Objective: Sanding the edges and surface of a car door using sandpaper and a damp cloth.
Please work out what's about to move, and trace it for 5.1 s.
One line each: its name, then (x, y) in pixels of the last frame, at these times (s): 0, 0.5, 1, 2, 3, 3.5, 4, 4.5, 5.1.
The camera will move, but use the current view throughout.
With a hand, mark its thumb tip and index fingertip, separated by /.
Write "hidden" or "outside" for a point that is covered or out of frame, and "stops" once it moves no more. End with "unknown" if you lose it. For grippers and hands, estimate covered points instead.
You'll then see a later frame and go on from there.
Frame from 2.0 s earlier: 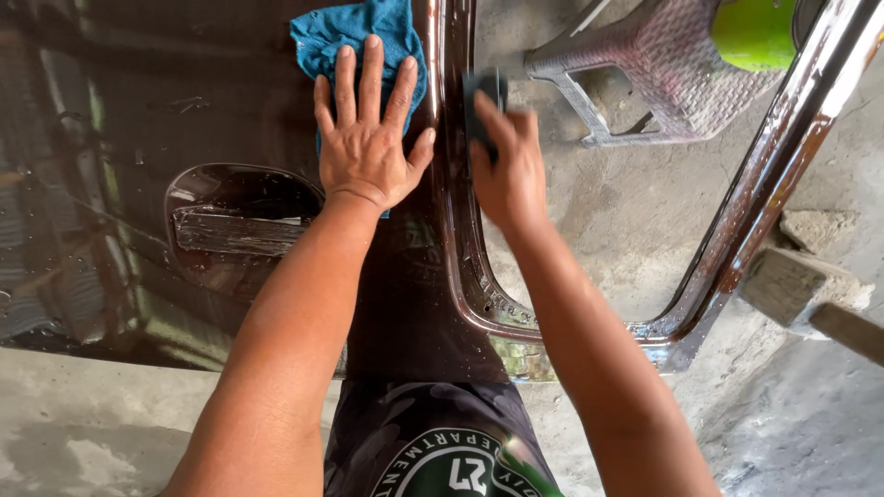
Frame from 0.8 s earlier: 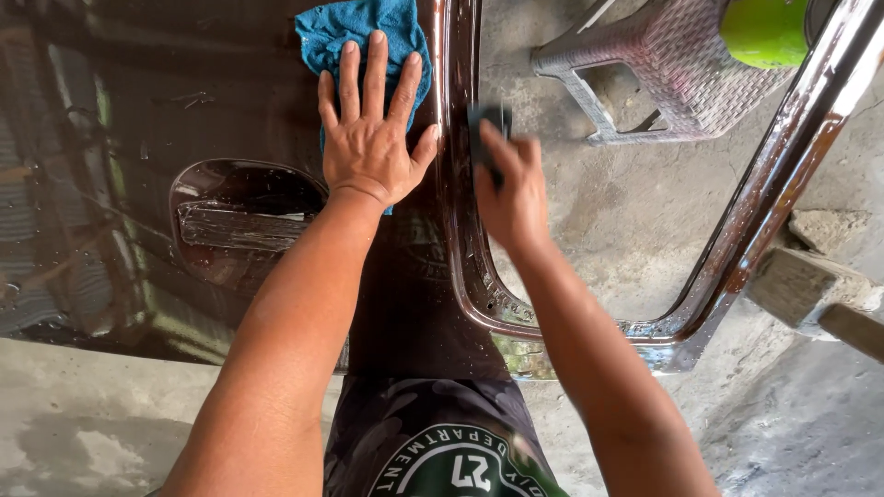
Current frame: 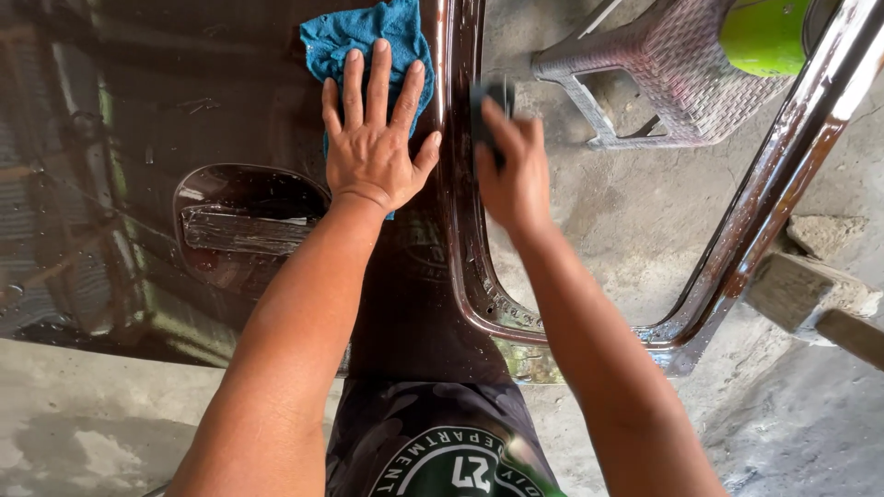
folded dark sandpaper: (490, 110) (494, 230) (492, 33) (479, 196) (473, 148) (490, 215) (488, 77) (490, 168) (494, 254)
right hand: (484, 149)/(487, 103) (491, 258)/(490, 218) (487, 68)/(495, 8) (475, 229)/(475, 187) (472, 186)/(472, 141) (490, 248)/(488, 208) (483, 120)/(487, 66) (486, 202)/(486, 160) (496, 286)/(493, 251)

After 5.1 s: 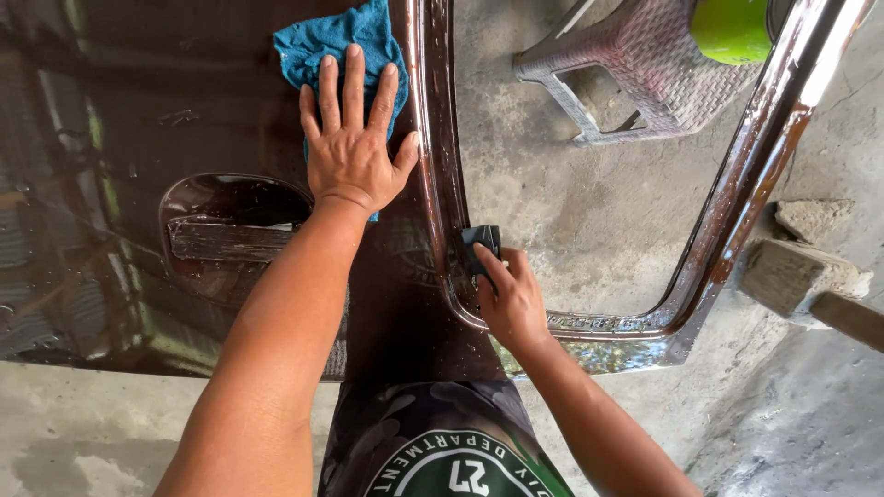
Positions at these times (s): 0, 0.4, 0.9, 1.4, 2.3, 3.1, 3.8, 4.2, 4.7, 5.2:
blue cloth: (340, 48) (343, 48) (337, 50) (368, 36) (338, 117) (329, 112) stops
folded dark sandpaper: (481, 247) (462, 64) (478, 238) (473, 192) (470, 235) (456, 204) (468, 257) (449, 108) (449, 159) (462, 242)
left hand: (415, 131)/(393, 63) (417, 134)/(394, 63) (414, 132)/(391, 62) (434, 112)/(415, 36) (396, 198)/(377, 137) (390, 186)/(368, 125) stops
right hand: (485, 279)/(479, 244) (463, 109)/(463, 55) (481, 268)/(477, 234) (472, 227)/(467, 186) (469, 263)/(465, 231) (452, 236)/(450, 199) (465, 284)/(462, 253) (444, 142)/(448, 94) (446, 192)/(446, 149) (462, 268)/(457, 234)

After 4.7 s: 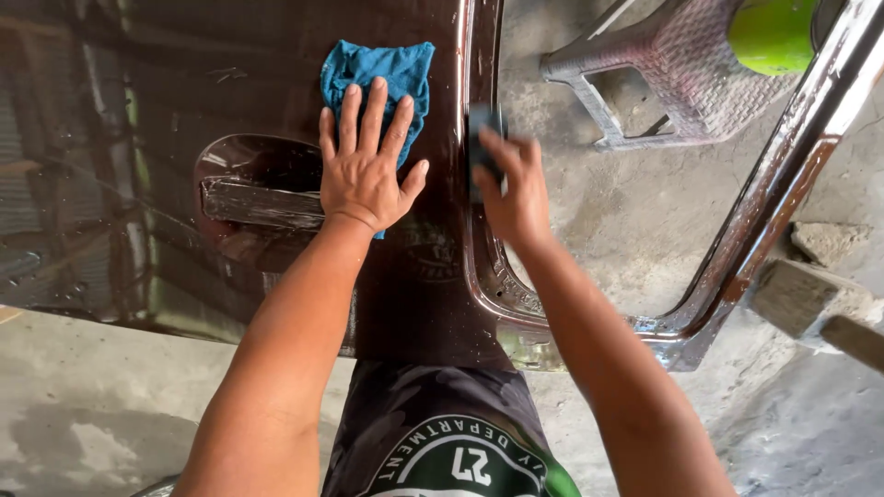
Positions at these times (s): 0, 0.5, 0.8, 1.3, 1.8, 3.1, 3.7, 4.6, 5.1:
folded dark sandpaper: (485, 141) (490, 227) (488, 114) (496, 215) (488, 58) (489, 29) (491, 51) (508, 4) (509, 8)
right hand: (478, 174)/(483, 130) (487, 254)/(486, 218) (480, 151)/(485, 104) (490, 246)/(493, 210) (479, 101)/(486, 47) (477, 76)/(483, 22) (482, 88)/(487, 40) (498, 55)/outside (501, 53)/(509, 1)

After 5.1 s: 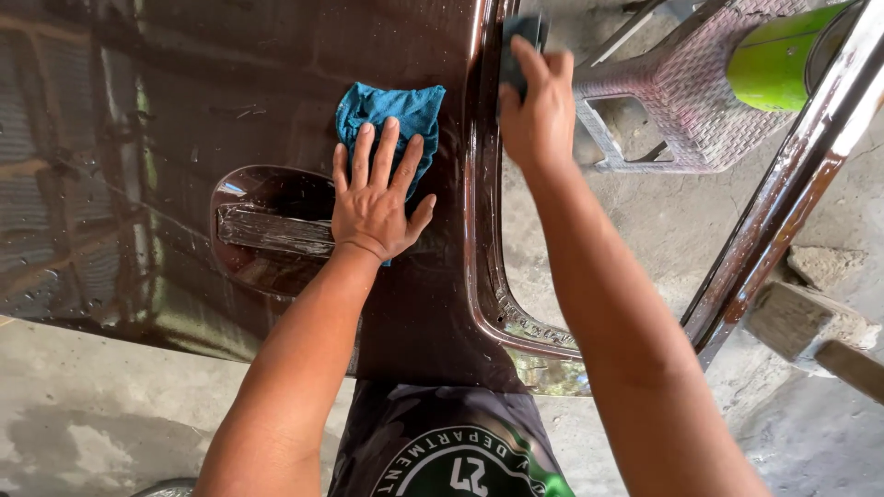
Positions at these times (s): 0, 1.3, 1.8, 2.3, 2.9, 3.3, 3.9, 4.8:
blue cloth: (388, 120) (481, 229) (462, 287) (393, 227) (394, 221) stops
folded dark sandpaper: (521, 50) (536, 305) (530, 320) (492, 241) (492, 197) (495, 290) (507, 322) (491, 253)
left hand: (434, 198)/(419, 136) (516, 302)/(501, 241) (479, 341)/(474, 296) (438, 279)/(414, 232) stops
right hand: (511, 90)/(521, 43) (525, 330)/(532, 298) (527, 343)/(529, 313) (485, 267)/(487, 236) (482, 227)/(489, 193) (497, 315)/(495, 287) (517, 346)/(508, 322) (488, 281)/(487, 251)

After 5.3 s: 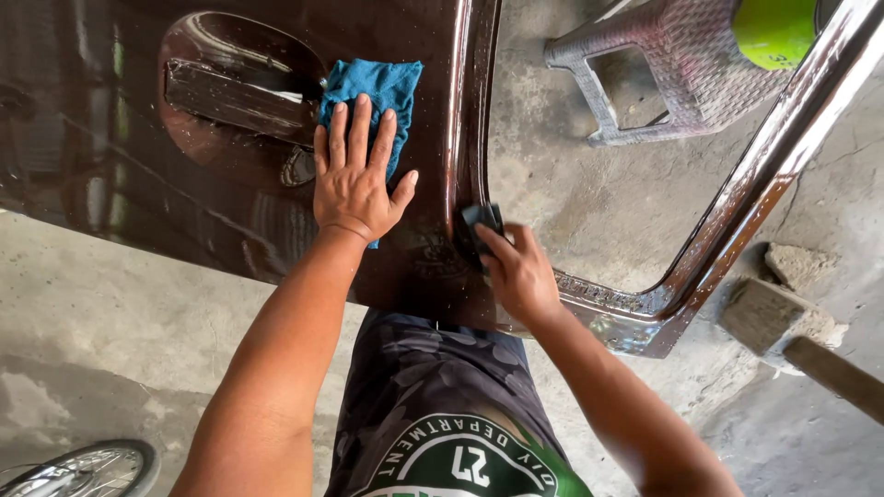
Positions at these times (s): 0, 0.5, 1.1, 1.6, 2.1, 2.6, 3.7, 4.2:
blue cloth: (369, 97) (369, 97) (368, 97) (368, 94) (370, 98) (396, 58) (519, 258) (532, 260)
folded dark sandpaper: (482, 228) (487, 88) (497, 71) (494, 142) (503, 39) (506, 229) (615, 291) (610, 285)
left hand: (413, 171)/(392, 110) (414, 172)/(388, 109) (414, 175)/(392, 109) (412, 169)/(391, 106) (411, 177)/(389, 118) (440, 144)/(424, 71) (547, 305)/(536, 266) (589, 319)/(559, 268)
right hand: (486, 254)/(479, 224) (479, 128)/(484, 84) (490, 109)/(496, 66) (485, 174)/(490, 139) (488, 86)/(495, 35) (513, 263)/(503, 230) (619, 315)/(610, 295) (615, 311)/(607, 289)

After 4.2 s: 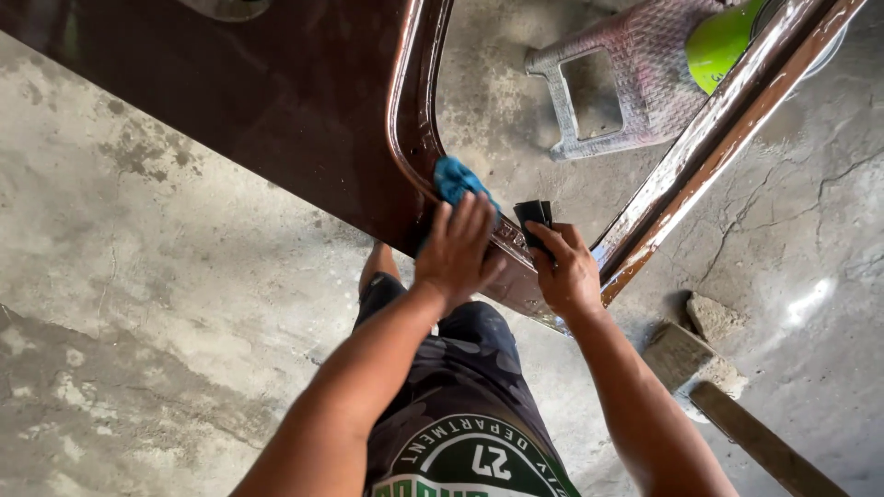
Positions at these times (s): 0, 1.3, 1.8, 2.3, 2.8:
blue cloth: (464, 189) (364, 42) outside outside outside
folded dark sandpaper: (535, 222) (420, 138) (424, 23) outside (415, 90)
left hand: (508, 261)/(490, 205) (394, 120)/(369, 57) (379, 50)/outside (392, 20)/outside (392, 8)/outside
right hand: (534, 251)/(531, 226) (427, 173)/(420, 142) (411, 57)/(421, 18) (423, 9)/outside (403, 120)/(411, 84)

